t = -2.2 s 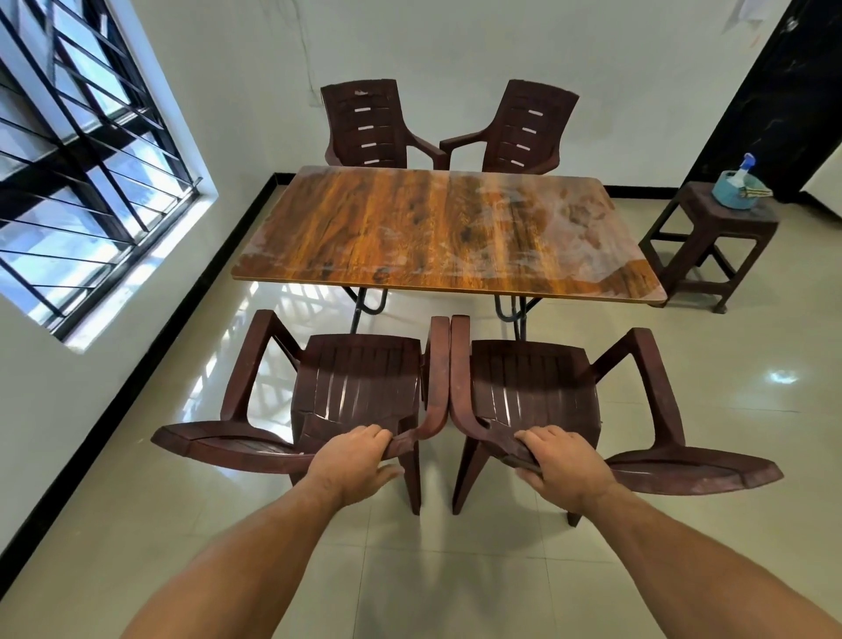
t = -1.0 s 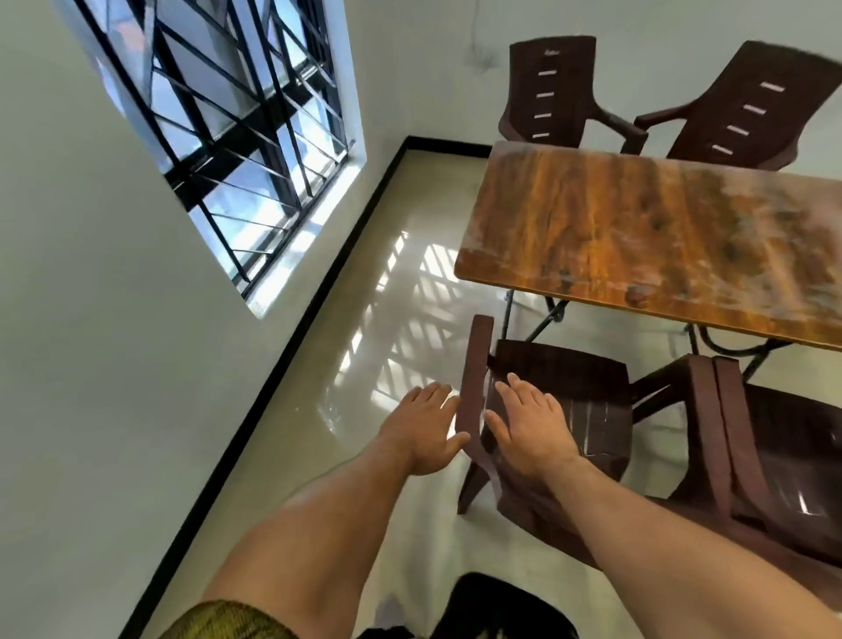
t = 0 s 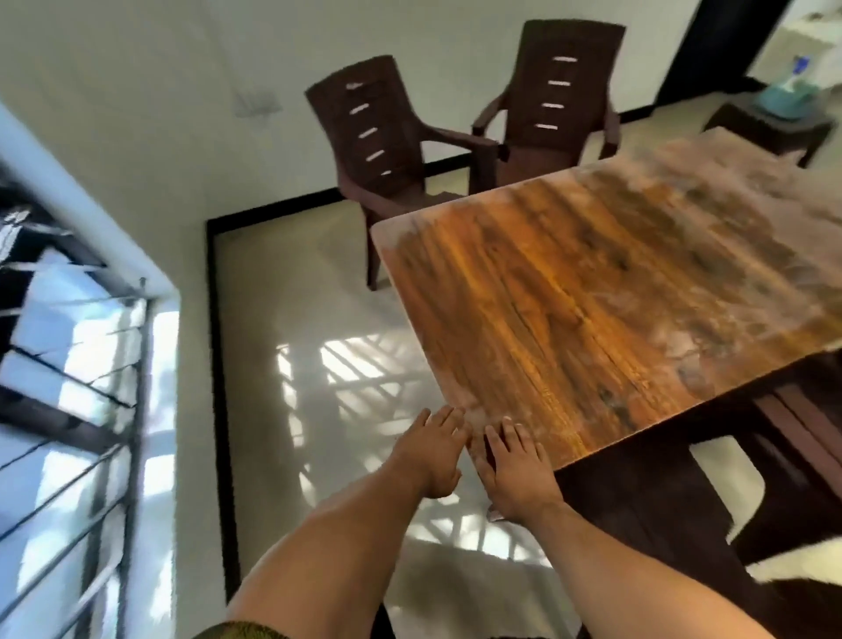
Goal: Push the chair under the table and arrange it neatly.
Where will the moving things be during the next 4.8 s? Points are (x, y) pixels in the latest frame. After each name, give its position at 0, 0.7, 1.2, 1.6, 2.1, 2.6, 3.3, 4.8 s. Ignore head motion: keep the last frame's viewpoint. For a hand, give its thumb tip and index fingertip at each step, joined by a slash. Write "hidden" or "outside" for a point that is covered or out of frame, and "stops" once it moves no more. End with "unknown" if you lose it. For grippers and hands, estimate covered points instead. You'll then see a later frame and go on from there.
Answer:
brown plastic armchair: (392, 165) (392, 165) (392, 165) (392, 165) (392, 165) (398, 162) (383, 133) (414, 150)
left hand: (458, 467)/(467, 416) (385, 313)/(414, 289) (368, 218)/(391, 205) (353, 162)/(374, 154) (353, 109)/(371, 103) (358, 89)/(362, 96) (340, 76)/(344, 85) (386, 81)/(402, 93)
right hand: (478, 464)/(489, 420) (381, 291)/(413, 290) (364, 194)/(386, 203) (349, 151)/(373, 166) (352, 107)/(370, 111) (359, 95)/(372, 101) (328, 69)/(338, 84) (377, 78)/(371, 93)

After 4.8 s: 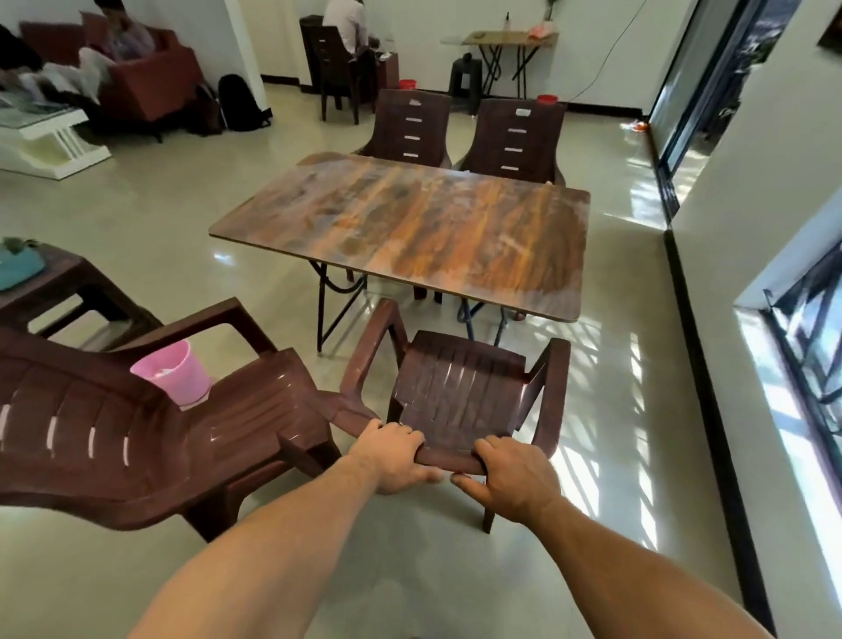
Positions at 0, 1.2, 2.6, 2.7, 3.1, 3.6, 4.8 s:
brown plastic armchair: (454, 399) (428, 397) stops
brown plastic armchair: (184, 435) (184, 435) (184, 435) (184, 435) (184, 435) (184, 435) (195, 421)
left hand: (436, 467)/(416, 446) (352, 439)/(384, 440) (301, 439)/(315, 398) (267, 444)/(280, 400) (101, 451)/(111, 414) outside outside
right hand: (455, 473)/(482, 465) (421, 461)/(430, 451) (320, 448)/(350, 405) (285, 446)/(317, 404) (123, 443)/(156, 405) outside outside

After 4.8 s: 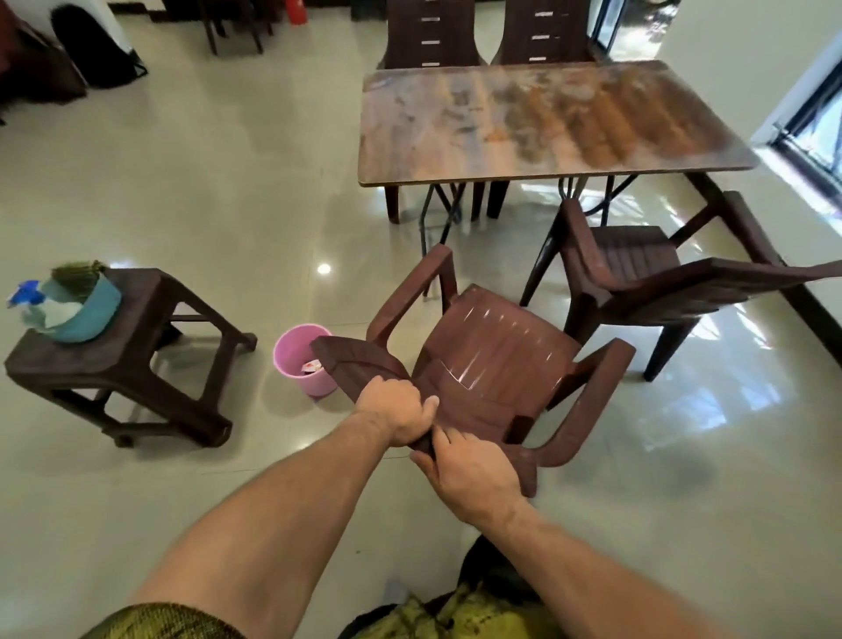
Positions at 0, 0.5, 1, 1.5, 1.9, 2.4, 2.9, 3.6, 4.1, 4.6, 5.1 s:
brown plastic armchair: (651, 274) (651, 274) (651, 274) (651, 274) (651, 274) (655, 266) (649, 256) (652, 259) (653, 256) (656, 258) (640, 256)
brown plastic armchair: (480, 369) (456, 333) (471, 285) (471, 265) (475, 266) (481, 272) (485, 272) (483, 274) (484, 274) (485, 275) (473, 276)
left hand: (436, 395)/(409, 405) (443, 355)/(414, 376) (517, 290)/(495, 289) (524, 260)/(503, 254) (579, 267)/(548, 275) (591, 275)/(582, 271) (593, 267)/(585, 270) (602, 267)/(597, 271) (610, 269)/(604, 273) (613, 268)/(608, 269) (638, 257)/(608, 248)
right hand: (413, 453)/(432, 438) (437, 398)/(450, 389) (521, 312)/(528, 309) (531, 277)/(522, 265) (570, 269)/(565, 264) (714, 274)/(708, 260) (701, 246)/(685, 247) (715, 257)/(697, 257) (712, 257)/(696, 259) (707, 257)/(695, 259) (686, 256)/(678, 240)

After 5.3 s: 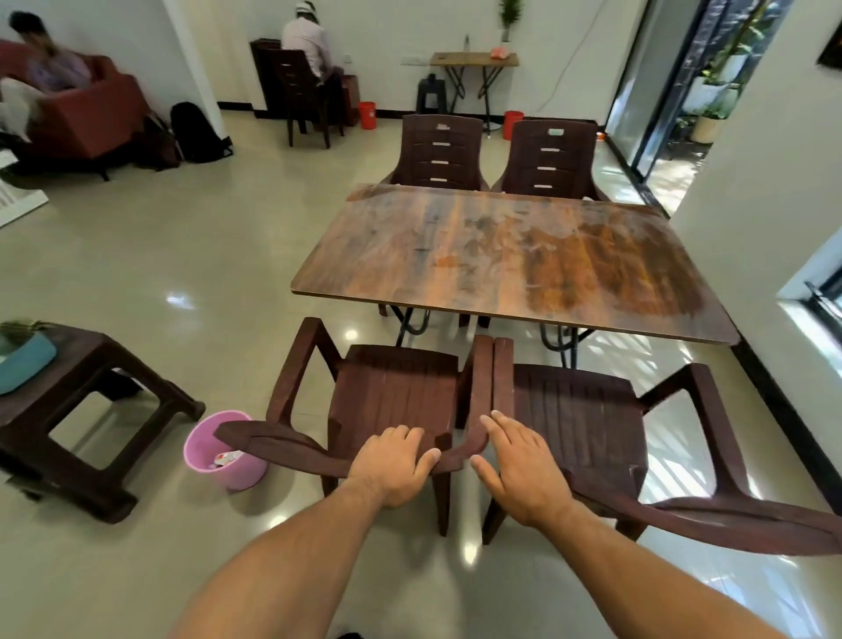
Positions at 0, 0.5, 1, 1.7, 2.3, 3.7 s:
left hand: (434, 446)/(419, 426) (266, 434)/(266, 430) (217, 421)/(233, 413) (230, 316)/(245, 300) (234, 262)/(255, 254) (313, 215)/(335, 220)
right hand: (473, 454)/(483, 414) (267, 454)/(278, 428) (226, 413)/(249, 408) (253, 321)/(275, 314) (247, 280)/(271, 277) (301, 235)/(324, 237)

